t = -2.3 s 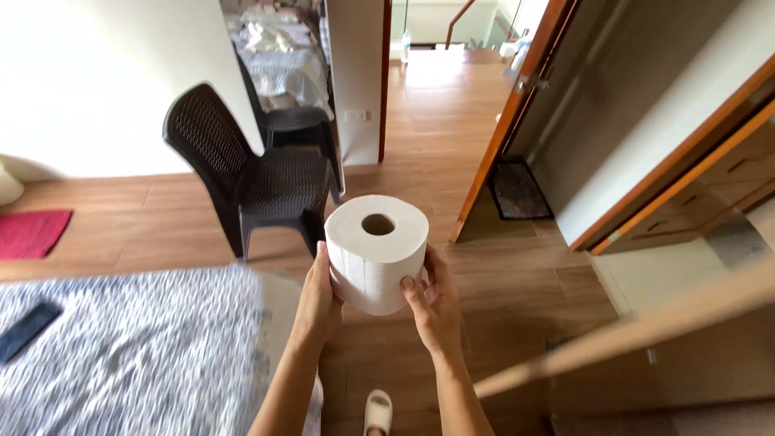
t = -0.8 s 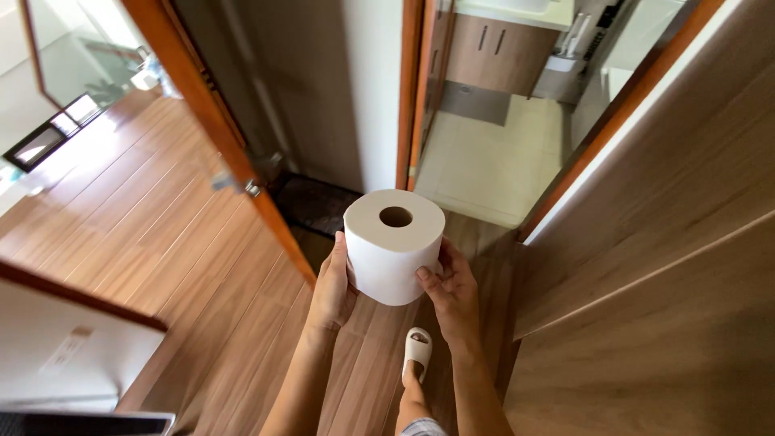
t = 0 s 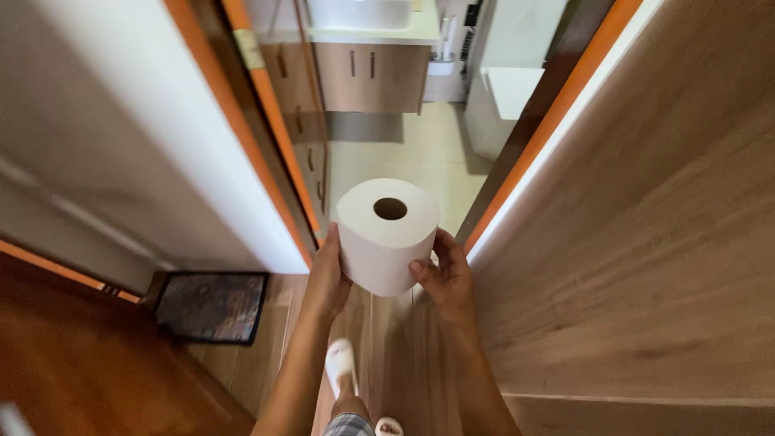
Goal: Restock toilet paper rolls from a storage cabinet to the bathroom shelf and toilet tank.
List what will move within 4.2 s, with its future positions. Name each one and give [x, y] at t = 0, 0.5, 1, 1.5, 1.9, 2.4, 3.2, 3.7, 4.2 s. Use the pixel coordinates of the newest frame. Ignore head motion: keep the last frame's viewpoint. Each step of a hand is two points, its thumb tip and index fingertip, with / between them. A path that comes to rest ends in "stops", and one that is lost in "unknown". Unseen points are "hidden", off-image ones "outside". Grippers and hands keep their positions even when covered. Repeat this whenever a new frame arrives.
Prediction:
white toilet paper roll: [387, 236] [417, 90] [445, 19] outside outside outside outside outside outside
left hand: [329, 224]/[360, 222] [376, 80]/[399, 102] [414, 9]/[430, 23] outside outside outside outside outside outside
right hand: [414, 264]/[434, 230] [428, 108]/[451, 97] [456, 32]/[472, 26] outside outside outside outside outside outside

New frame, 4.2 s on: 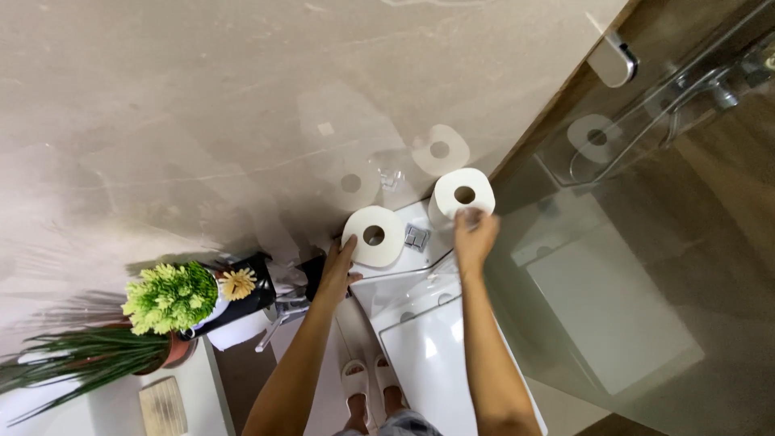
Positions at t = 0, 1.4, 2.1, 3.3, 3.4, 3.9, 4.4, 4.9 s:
white toilet paper roll: [373, 239] [374, 240] [375, 257] outside hidden hidden hidden hidden
left hand: [353, 238]/[345, 237] [365, 241]/[359, 240] [342, 232]/[329, 225] outside outside unknown
right hand: [459, 211]/[472, 211] [466, 201]/[485, 193] [432, 207]/[444, 191] outside outside outside unknown

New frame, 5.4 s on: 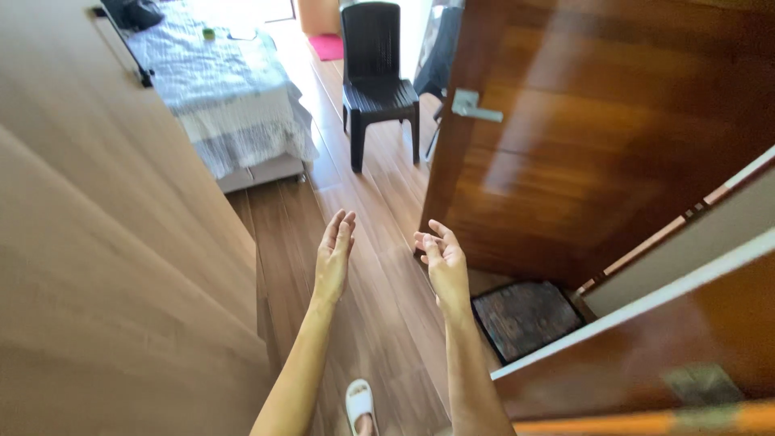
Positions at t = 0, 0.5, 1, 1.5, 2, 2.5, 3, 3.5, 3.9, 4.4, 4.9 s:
left hand: [342, 224]/[342, 210] [291, 142]/[292, 137] [256, 70]/[254, 73] [235, 38]/[233, 44] outside/[186, 7] outside/[120, 6] outside/[44, 18] outside outside outside outside
right hand: [429, 237]/[430, 223] [366, 138]/[369, 133] [327, 65]/[327, 64] [292, 32]/[291, 33] [234, 0]/[235, 2] outside outside [7, 6]/[0, 17] outside outside outside

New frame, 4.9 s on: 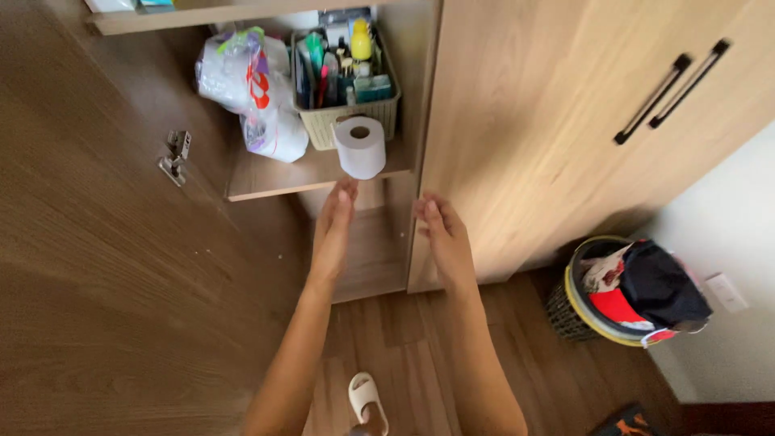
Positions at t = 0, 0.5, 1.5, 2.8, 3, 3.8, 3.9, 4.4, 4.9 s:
white toilet paper roll: hidden outside outside [154, 281] outside outside outside outside outside
left hand: [340, 193]/[346, 177] [284, 108]/[286, 92] outside [93, 311]/[96, 276] outside outside outside outside outside
right hand: [431, 207]/[422, 198] [353, 118]/[349, 108] outside [173, 323]/[171, 217] outside/[137, 338] outside outside outside outside

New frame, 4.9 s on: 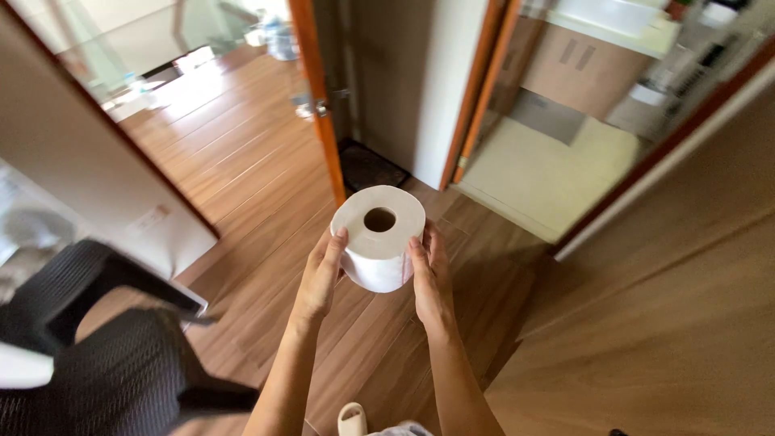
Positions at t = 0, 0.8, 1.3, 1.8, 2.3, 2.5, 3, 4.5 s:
white toilet paper roll: [379, 237] [518, 118] [584, 57] [629, 20] [688, 1] outside outside outside
left hand: [341, 231]/[352, 218] [499, 91]/[497, 100] [569, 33]/[563, 52] outside/[618, 16] outside outside outside outside
right hand: [416, 237]/[422, 216] [548, 121]/[557, 116] [607, 58]/[617, 64] [645, 23]/[655, 34] [706, 4]/[713, 16] outside/[736, 7] outside outside

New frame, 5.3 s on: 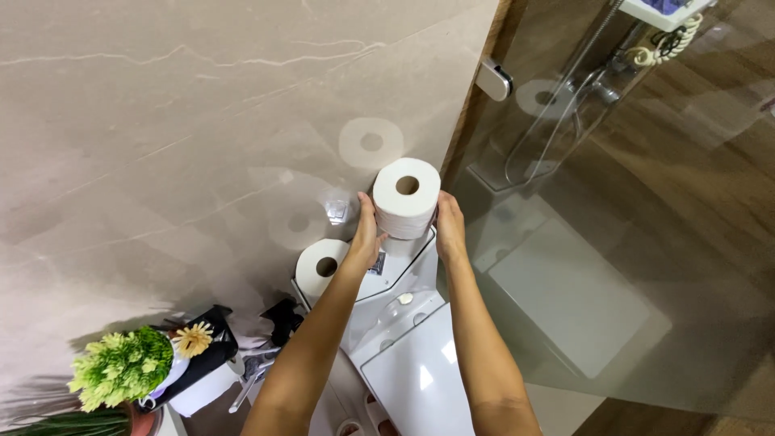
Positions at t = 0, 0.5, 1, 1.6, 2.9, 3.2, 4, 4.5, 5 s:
left hand: [358, 193]/[374, 194] [357, 201]/[373, 198] [358, 202]/[373, 195] [408, 228]/[365, 207] [405, 226]/[367, 189] [408, 235]/[364, 201] [373, 235]/[346, 205] [409, 349]/[395, 299] outside
right hand: [442, 192]/[432, 189] [436, 195]/[428, 194] [438, 198]/[433, 196] [438, 219]/[431, 211] [404, 245]/[425, 206] [403, 240]/[423, 203] [457, 227]/[480, 198] [516, 387]/[542, 359] outside

